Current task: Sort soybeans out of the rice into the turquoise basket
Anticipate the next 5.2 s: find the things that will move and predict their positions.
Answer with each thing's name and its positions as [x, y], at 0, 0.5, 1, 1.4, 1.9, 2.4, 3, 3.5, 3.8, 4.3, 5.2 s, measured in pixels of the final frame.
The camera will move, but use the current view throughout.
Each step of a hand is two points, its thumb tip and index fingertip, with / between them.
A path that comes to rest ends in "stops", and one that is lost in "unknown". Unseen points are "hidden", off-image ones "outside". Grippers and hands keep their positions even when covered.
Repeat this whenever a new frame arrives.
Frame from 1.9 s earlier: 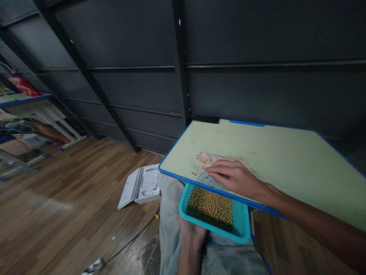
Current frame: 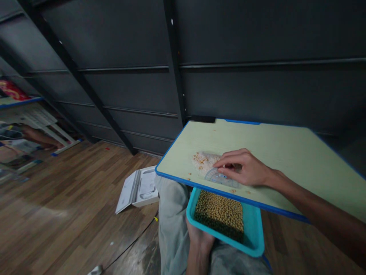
turquoise plastic basket: [225, 219] [223, 218] [222, 217] [222, 216] [223, 218] [222, 218] [217, 215] [209, 209] [206, 208] stops
clear plastic protractor: [221, 178] [224, 183] [224, 184] [224, 184] [233, 176] [236, 182] [225, 183] [201, 167] [193, 171] [197, 166] [196, 166]
left hand: [200, 201]/[205, 191] [199, 200]/[205, 190] [197, 200]/[202, 190] [197, 201]/[202, 190] [200, 204]/[201, 191] [200, 203]/[200, 192] [196, 203]/[197, 192] [186, 200]/[191, 192] [182, 201]/[189, 191] stops
right hand: [221, 171]/[214, 170] [221, 175]/[215, 176] [222, 176]/[215, 177] [222, 177]/[215, 178] [229, 169]/[222, 169] [233, 176]/[227, 175] [223, 175]/[216, 177] [202, 160]/[195, 160] [193, 164]/[186, 165] [198, 157]/[193, 157] [195, 158]/[188, 158]

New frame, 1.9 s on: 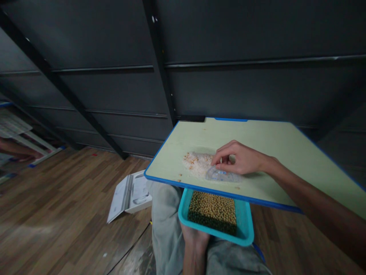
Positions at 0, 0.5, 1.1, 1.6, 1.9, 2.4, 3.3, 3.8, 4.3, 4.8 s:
turquoise plastic basket: [216, 216] [215, 216] [210, 214] [202, 209] [200, 208] stops
clear plastic protractor: [222, 175] [225, 180] [215, 182] [190, 168] [182, 173] [187, 167] [186, 167] [181, 175] [179, 180] [182, 175]
left hand: [193, 205]/[194, 192] [193, 204]/[193, 192] [189, 204]/[189, 193] [178, 202]/[184, 193] [175, 203]/[181, 193] stops
right hand: [218, 167]/[212, 168] [222, 174]/[216, 174] [212, 175]/[206, 177] [191, 161]/[184, 162] [182, 165]/[176, 167] [187, 159]/[182, 159] [184, 159]/[178, 160] [181, 167]/[173, 169] [179, 171]/[171, 173] [183, 167]/[175, 168]

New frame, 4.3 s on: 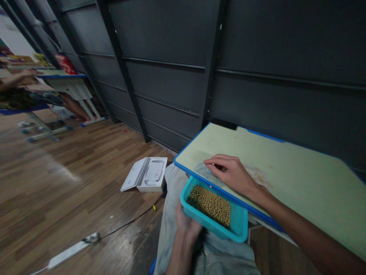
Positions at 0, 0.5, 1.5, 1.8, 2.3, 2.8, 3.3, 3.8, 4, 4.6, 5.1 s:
turquoise plastic basket: [214, 209] [214, 208] [208, 206] [207, 206] [208, 207] [214, 212] [218, 215] stops
clear plastic protractor: [208, 174] [211, 171] [274, 152] [267, 160] [258, 166] [254, 164] [249, 165] [245, 165] [244, 164] [244, 163] [245, 161]
left hand: [192, 194]/[199, 187] [192, 194]/[200, 187] [190, 195]/[194, 189] [189, 196]/[194, 190] [190, 196]/[195, 191] [196, 198]/[199, 189] [199, 199]/[202, 188] stops
right hand: [211, 166]/[203, 166] [214, 164]/[206, 163] [277, 146]/[271, 144] [266, 155]/[263, 156] [258, 162]/[254, 162] [255, 159]/[251, 160] [249, 161]/[243, 161] [247, 160]/[241, 160] [246, 160]/[240, 160] [246, 159]/[239, 158] [246, 156]/[240, 156]

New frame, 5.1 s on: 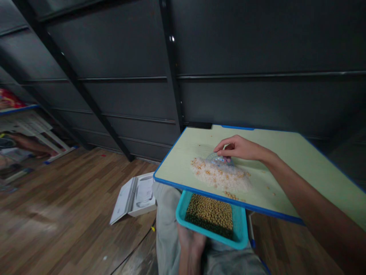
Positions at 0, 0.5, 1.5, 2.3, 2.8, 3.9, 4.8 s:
turquoise plastic basket: [212, 218] [212, 219] [211, 219] [212, 219] [212, 219] [217, 224] [218, 223]
clear plastic protractor: [219, 160] [216, 181] [214, 185] [213, 187] [213, 186] [226, 181] [223, 186]
right hand: [218, 154]/[215, 155] [212, 174]/[208, 173] [210, 178]/[205, 179] [209, 179]/[204, 181] [209, 181]/[204, 182] [225, 176]/[217, 173] [225, 182]/[216, 179]

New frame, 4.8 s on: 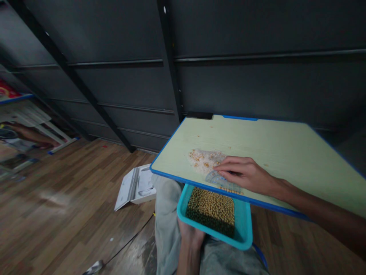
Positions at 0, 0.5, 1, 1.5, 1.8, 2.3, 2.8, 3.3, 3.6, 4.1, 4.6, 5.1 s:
clear plastic protractor: [221, 180] [221, 180] [220, 182] [220, 182] [220, 175] [219, 171] [221, 168] [220, 175] [220, 180] [219, 182] [220, 176] [213, 170]
right hand: [223, 175]/[214, 172] [223, 176]/[213, 173] [223, 177]/[213, 174] [222, 177]/[211, 174] [225, 173]/[213, 170] [225, 169]/[214, 165] [226, 166]/[214, 163] [225, 172]/[214, 168] [224, 178]/[212, 174] [223, 179]/[213, 175] [224, 174]/[213, 170] [218, 169]/[206, 166]

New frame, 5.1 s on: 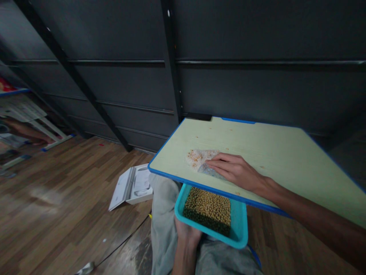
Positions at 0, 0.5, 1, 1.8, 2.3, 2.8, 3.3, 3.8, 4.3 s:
turquoise plastic basket: [212, 214] [212, 215] [214, 216] [244, 225] [240, 225] [211, 213] [197, 205] [180, 201] [179, 204]
clear plastic protractor: [211, 170] [223, 177] [227, 171] [270, 184] [266, 181] [241, 129] [217, 127] [191, 133] [165, 153]
left hand: [190, 199]/[193, 191] [191, 202]/[193, 191] [193, 201]/[197, 189] [214, 201]/[226, 195] [213, 198]/[225, 190] [191, 199]/[193, 190] [174, 196]/[177, 196] [159, 193]/[164, 186] [157, 195]/[161, 187]
right hand: [216, 169]/[204, 166] [223, 172]/[215, 170] [229, 163]/[222, 161] [284, 188]/[267, 181] [279, 184]/[265, 178] [243, 119]/[239, 119] [219, 122]/[216, 122] [191, 131]/[187, 130] [175, 150]/[164, 151]

